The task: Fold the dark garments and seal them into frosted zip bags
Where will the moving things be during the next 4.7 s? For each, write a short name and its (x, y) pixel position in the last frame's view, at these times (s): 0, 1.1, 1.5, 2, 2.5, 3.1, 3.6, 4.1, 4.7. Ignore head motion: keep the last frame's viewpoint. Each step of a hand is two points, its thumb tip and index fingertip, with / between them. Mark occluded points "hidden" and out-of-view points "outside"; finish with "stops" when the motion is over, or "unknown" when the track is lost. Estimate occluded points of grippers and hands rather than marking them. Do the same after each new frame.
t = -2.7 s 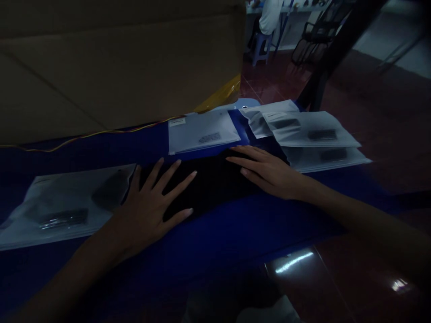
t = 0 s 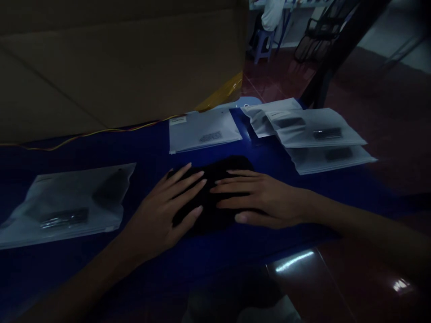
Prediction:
black garment: (212, 193) (218, 191) (222, 182) (221, 180) (203, 184) (212, 181) (221, 175) (219, 192) (216, 197)
frosted zip bag with label: (204, 130) (204, 130) (204, 130) (204, 130) (204, 130) (204, 130) (204, 130) (198, 149) (200, 152)
right hand: (235, 221)/(215, 209) (240, 186)/(222, 167) (239, 168)/(239, 139) (235, 183)/(229, 146) (231, 226)/(204, 202) (228, 221)/(214, 183) (245, 183)/(223, 180) (236, 207)/(225, 197) (235, 200)/(221, 200)

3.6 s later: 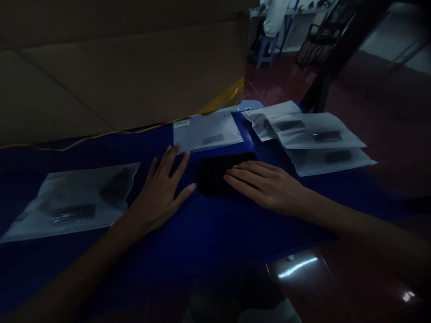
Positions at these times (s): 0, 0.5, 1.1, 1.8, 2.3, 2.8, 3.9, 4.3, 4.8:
black garment: (222, 175) (220, 192) (218, 196) (223, 211) (218, 216) (218, 200) (229, 185) (222, 186) (219, 171)
frosted zip bag with label: (207, 132) (200, 150) (202, 153) (203, 155) (216, 159) (202, 158) (218, 163) (216, 163) (215, 166)
left hand: (193, 184)/(190, 152) (186, 183)/(191, 165) (179, 183)/(191, 174) (182, 185)/(189, 177) (189, 195)/(201, 185) (193, 193)/(201, 186) (208, 203)/(217, 181) (199, 196)/(210, 171) (196, 196)/(207, 172)
right hand: (245, 183)/(224, 180) (237, 207)/(226, 196) (236, 200)/(222, 200) (234, 210)/(220, 206) (235, 208)/(216, 204) (240, 187)/(212, 184) (250, 171)/(236, 160) (240, 182)/(227, 182) (239, 179)/(222, 171)

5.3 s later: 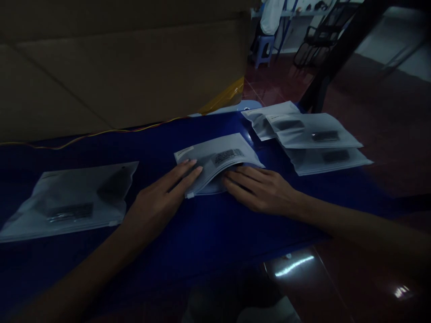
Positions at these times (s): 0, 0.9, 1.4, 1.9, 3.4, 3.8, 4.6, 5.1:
frosted zip bag with label: (218, 164) (228, 172) (229, 171) (228, 170) (212, 183) stops
left hand: (183, 189)/(203, 171) (209, 207)/(224, 191) (206, 213)/(226, 199) (203, 213)/(220, 209) (203, 208)/(207, 175) (218, 219)/(213, 171) (216, 220)/(212, 172) (215, 214)/(212, 171)
right hand: (233, 187)/(224, 183) (223, 219)/(222, 216) (224, 221)/(223, 219) (226, 212)/(226, 212) (244, 207)/(243, 207) (224, 213)/(212, 176) (224, 219)/(211, 174) (225, 210)/(212, 179)

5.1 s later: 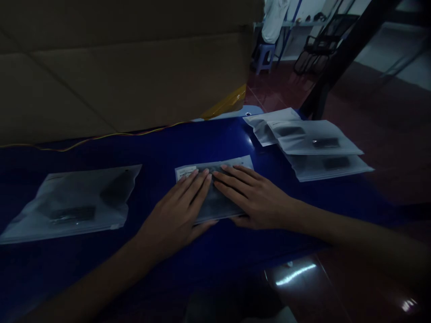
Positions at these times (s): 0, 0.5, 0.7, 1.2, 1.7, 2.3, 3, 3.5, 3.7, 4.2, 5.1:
frosted zip bag with label: (215, 189) (224, 184) (234, 174) (301, 120) (308, 127) (314, 127) stops
frosted zip bag with label: (77, 204) (77, 204) (77, 204) (80, 203) (87, 201) (165, 182) (179, 185) (182, 186) (181, 185) (198, 171) (211, 163)
left hand: (216, 219)/(215, 176) (216, 226)/(212, 174) (191, 191)/(180, 151) (185, 193)/(177, 160) (180, 191)/(172, 159) (204, 221)/(205, 174) (214, 218)/(225, 213) (209, 210)/(218, 211) (209, 208)/(218, 207) (192, 195)/(198, 195) (190, 189)/(195, 184)
right hand: (227, 215)/(214, 184) (237, 194)/(226, 190) (247, 184)/(234, 186) (314, 125)/(302, 113) (286, 140)/(295, 115) (232, 202)/(225, 177) (228, 213)/(227, 213) (229, 211)/(233, 214) (227, 207)/(228, 208) (244, 177)/(245, 184) (237, 193)/(232, 187)

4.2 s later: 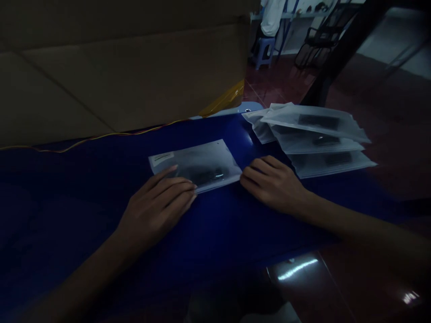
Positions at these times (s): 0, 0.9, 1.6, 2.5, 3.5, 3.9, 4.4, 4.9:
frosted zip bag with label: (195, 170) (208, 162) (217, 170) (221, 176) (206, 153) (208, 135) (204, 136) (204, 136)
black garment: hidden (205, 166) (216, 173) (219, 191) (214, 214) (218, 211) (222, 191) (222, 193)
left hand: (191, 194)/(196, 194) (189, 188)/(194, 183) (193, 206)/(210, 198) (208, 212)/(210, 174) (190, 171)/(193, 153) (193, 149)/(195, 135) (214, 200)/(210, 150) (216, 204)/(206, 148)
right hand: (243, 175)/(245, 181) (236, 191)/(231, 186) (232, 206)/(218, 197) (231, 203)/(221, 198) (227, 222)/(207, 206) (214, 204)/(217, 197) (224, 183)/(224, 168) (231, 176)/(231, 175)

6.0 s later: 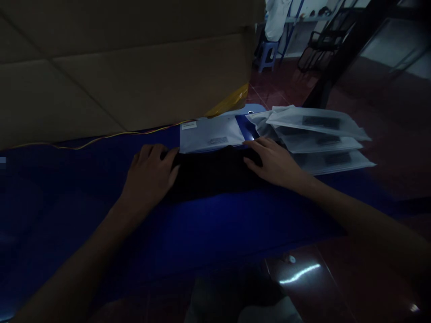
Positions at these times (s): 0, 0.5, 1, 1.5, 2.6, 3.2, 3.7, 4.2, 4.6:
black garment: (212, 174) (212, 175) (216, 180) (205, 203) (212, 196) stops
left hand: (175, 165)/(178, 152) (181, 152)/(178, 156) (180, 206)/(173, 202) (149, 254)/(212, 227) (224, 214)/(234, 183) (226, 210)/(227, 175) (215, 197)/(216, 164) unknown
right hand: (246, 159)/(242, 145) (247, 146)/(245, 152) (251, 180)/(255, 177) (278, 238)/(269, 223) (248, 176)/(252, 182) (233, 208)/(221, 164) (234, 181)/(227, 151) unknown

